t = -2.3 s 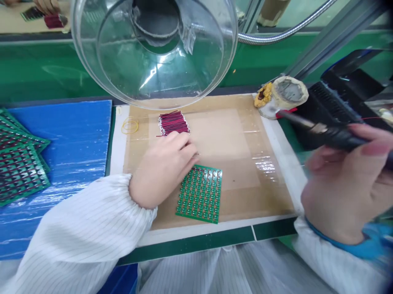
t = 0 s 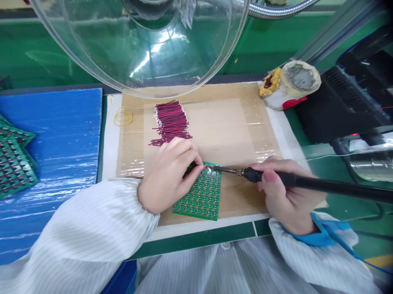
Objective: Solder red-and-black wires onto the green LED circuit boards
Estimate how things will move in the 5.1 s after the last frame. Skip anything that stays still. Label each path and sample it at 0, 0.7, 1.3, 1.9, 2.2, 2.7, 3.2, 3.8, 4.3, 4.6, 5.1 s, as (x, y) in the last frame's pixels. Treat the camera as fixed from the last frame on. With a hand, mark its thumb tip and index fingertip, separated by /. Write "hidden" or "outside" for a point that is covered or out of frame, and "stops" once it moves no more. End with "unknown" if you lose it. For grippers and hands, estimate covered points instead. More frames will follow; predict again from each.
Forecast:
black soldering iron: (284, 179) (302, 174) (303, 174) (312, 180) (302, 180) (292, 182) (291, 182) (315, 174) (328, 146) (247, 179) (318, 169)
red-and-black wire: hidden hidden (183, 136) (207, 160) (207, 161) (202, 166) (201, 166) (201, 166) hidden hidden hidden
red-and-black wire: hidden hidden hidden hidden hidden hidden hidden hidden hidden (184, 135) (209, 163)
left hand: (203, 165)/(199, 168) (185, 134)/(183, 137) (180, 137)/(182, 134) (203, 162)/(207, 160) (202, 168)/(210, 161) (209, 166)/(207, 169) (208, 166)/(206, 170) (208, 165)/(205, 169) (181, 132)/(180, 134) (182, 138)/(184, 134) (202, 167)/(210, 161)
right hand: (258, 174)/(254, 167) (289, 163)/(276, 164) (294, 164)/(276, 164) (306, 168)/(284, 168) (289, 169)/(276, 169) (274, 174)/(265, 170) (273, 172)/(266, 170) (318, 161)/(295, 162) (282, 147)/(300, 117) (219, 190)/(224, 156) (305, 163)/(293, 154)

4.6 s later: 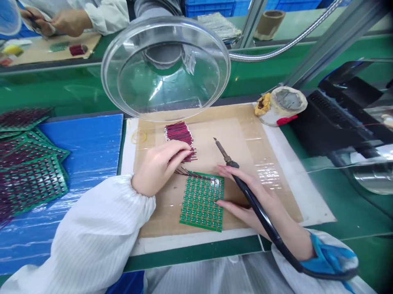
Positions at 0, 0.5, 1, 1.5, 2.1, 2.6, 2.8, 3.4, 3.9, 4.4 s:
black soldering iron: (247, 190) (307, 181) (291, 196) (288, 196) (288, 194) (304, 192) (297, 185) (245, 193) (243, 189) (270, 186)
red-and-black wire: (189, 151) (211, 175) (209, 180) (209, 181) (210, 180) (208, 180) hidden hidden hidden hidden
red-and-black wire: hidden hidden hidden hidden hidden hidden hidden hidden (181, 157) (185, 168)
left hand: (188, 154)/(190, 150) (206, 180)/(212, 174) (214, 181)/(213, 184) (215, 182)/(213, 184) (215, 181)/(211, 184) (216, 182)/(213, 184) (218, 182)/(213, 180) (187, 159)/(185, 159) (181, 160)/(185, 157) (182, 174)/(187, 169)
right hand: (223, 202)/(225, 169) (296, 176)/(285, 167) (277, 186)/(268, 186) (273, 188)/(266, 187) (272, 186)/(265, 185) (306, 181)/(287, 183) (300, 182)/(282, 175) (219, 209)/(221, 172) (220, 208)/(223, 172) (251, 184)/(249, 165)

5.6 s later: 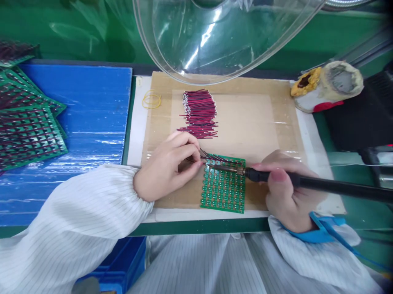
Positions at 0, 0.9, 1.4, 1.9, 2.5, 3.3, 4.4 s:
black soldering iron: (281, 178) (350, 160) outside (392, 153) (317, 171) (293, 177) (287, 179)
red-and-black wire: hidden hidden hidden (213, 132) (213, 154) (200, 163) (202, 161)
right hand: (270, 170)/(258, 169) (367, 148)/(324, 145) outside (366, 140)/(381, 119) (301, 160)/(284, 156) (275, 170)/(266, 169) (268, 172)/(262, 170)

